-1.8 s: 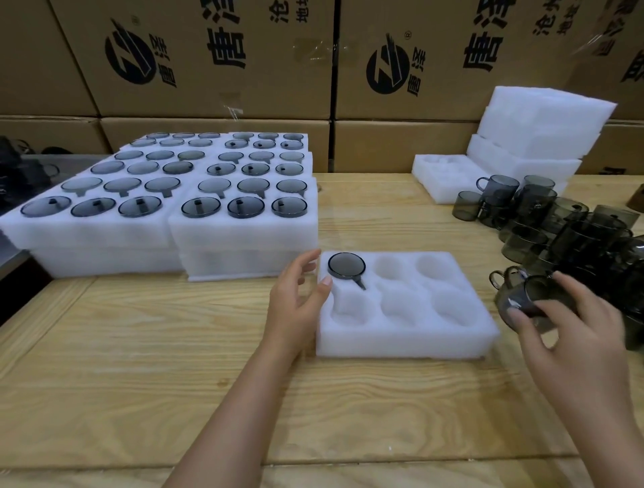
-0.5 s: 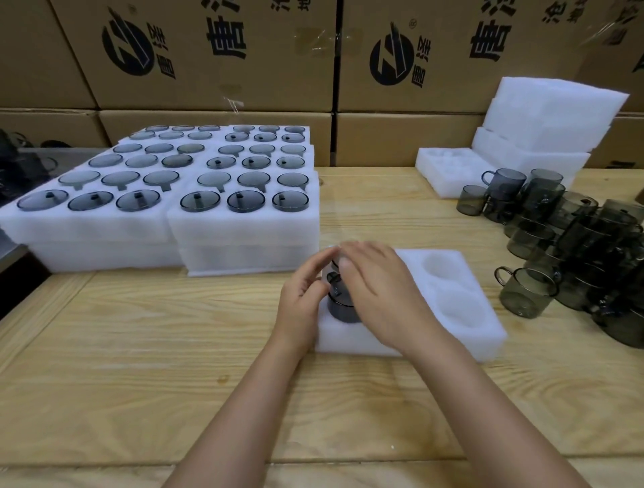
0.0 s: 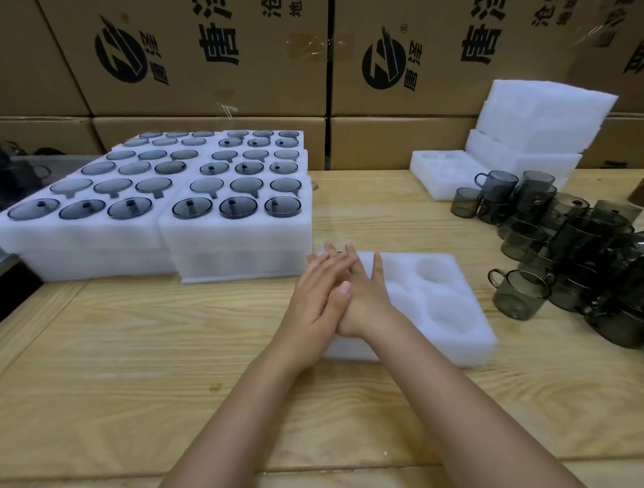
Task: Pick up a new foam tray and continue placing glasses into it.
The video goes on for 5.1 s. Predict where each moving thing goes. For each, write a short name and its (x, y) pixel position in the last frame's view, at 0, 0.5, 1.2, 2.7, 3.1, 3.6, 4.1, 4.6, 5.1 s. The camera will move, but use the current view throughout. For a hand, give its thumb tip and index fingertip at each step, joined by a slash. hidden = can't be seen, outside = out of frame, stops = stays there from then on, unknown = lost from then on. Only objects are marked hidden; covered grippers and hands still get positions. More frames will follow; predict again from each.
smoky glass mug: (345, 311) (359, 313) stops
smoky glass mug: (520, 294) (520, 294) (516, 264) (393, 262) stops
smoky glass mug: (576, 241) (576, 241) (576, 241) (576, 241) (576, 241) (576, 241) (581, 239) (561, 236) (401, 252)
left hand: (342, 283)/(353, 257) (337, 292)/(333, 256) (336, 263)/(347, 242) (388, 258)/(374, 243) (389, 236)/(368, 224) (401, 250)/(381, 232) (349, 233)/(370, 238) (379, 245)/(387, 253) (416, 276)/(394, 223)
right hand: (317, 301)/(311, 249) (454, 243)/(463, 228) (494, 267)/(499, 239) (386, 257)/(389, 238) (357, 268)/(356, 239) (389, 245)/(383, 232) (566, 239)/(571, 225) (566, 245)/(550, 223) (411, 250)/(386, 229)

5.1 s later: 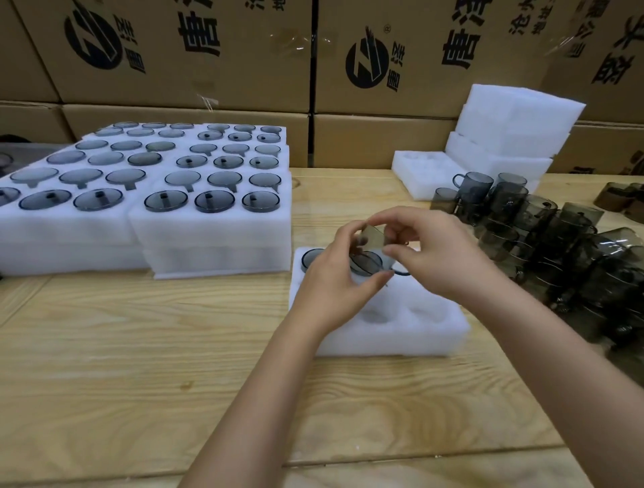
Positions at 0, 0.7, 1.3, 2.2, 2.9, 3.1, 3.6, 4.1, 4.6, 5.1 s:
smoky glass mug: (376, 248) (366, 244) (378, 298) hidden (380, 304) stops
smoky glass mug: (512, 264) (512, 264) (512, 264) (512, 264) (488, 262) (482, 261) (469, 260) (421, 231) (411, 250) (409, 254)
left hand: (391, 272)/(370, 220) (392, 280)/(360, 223) (386, 284)/(384, 240) (397, 273)/(397, 259) (380, 273)/(368, 273) (378, 272)/(371, 270) (375, 269)/(372, 265) (385, 248)/(386, 209) (409, 250)/(408, 227) (382, 250)/(396, 232)
right hand: (387, 247)/(362, 224) (345, 254)/(355, 223) (386, 318)/(356, 274) (340, 299)/(333, 252) (504, 252)/(510, 240) (500, 252)/(496, 241) (447, 263)/(468, 249) (415, 242)/(430, 200) (406, 258)/(409, 221) (406, 258)/(403, 225)

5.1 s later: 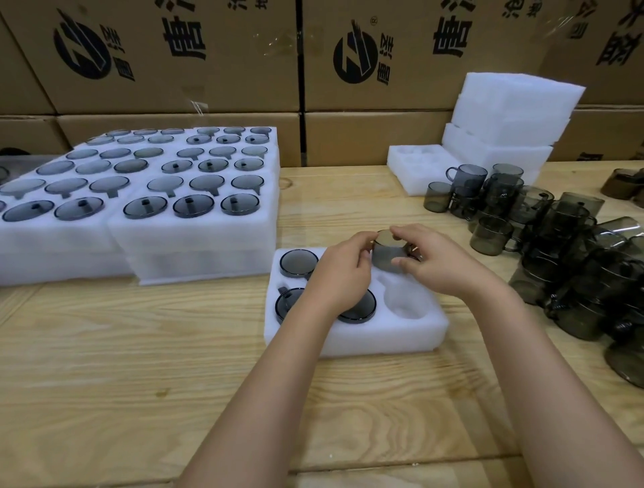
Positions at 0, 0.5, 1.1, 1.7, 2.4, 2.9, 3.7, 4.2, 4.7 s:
smoky glass mug: (490, 235) (490, 235) (490, 235) (461, 256) (462, 283) (409, 272) (406, 293) hidden hidden
left hand: (364, 250)/(379, 231) (381, 254)/(386, 234) (388, 269)/(379, 237) (382, 256)/(381, 239) (373, 253)/(385, 241) (424, 293)/(409, 246) (375, 262)/(387, 258) (463, 271)/(448, 251) (427, 299)/(409, 263)
right hand: (391, 257)/(388, 222) (389, 211)/(384, 210) (417, 214)/(424, 213) (446, 245)/(469, 264) (448, 273)/(474, 289) (412, 275)/(421, 244) (386, 301)/(387, 263) unknown

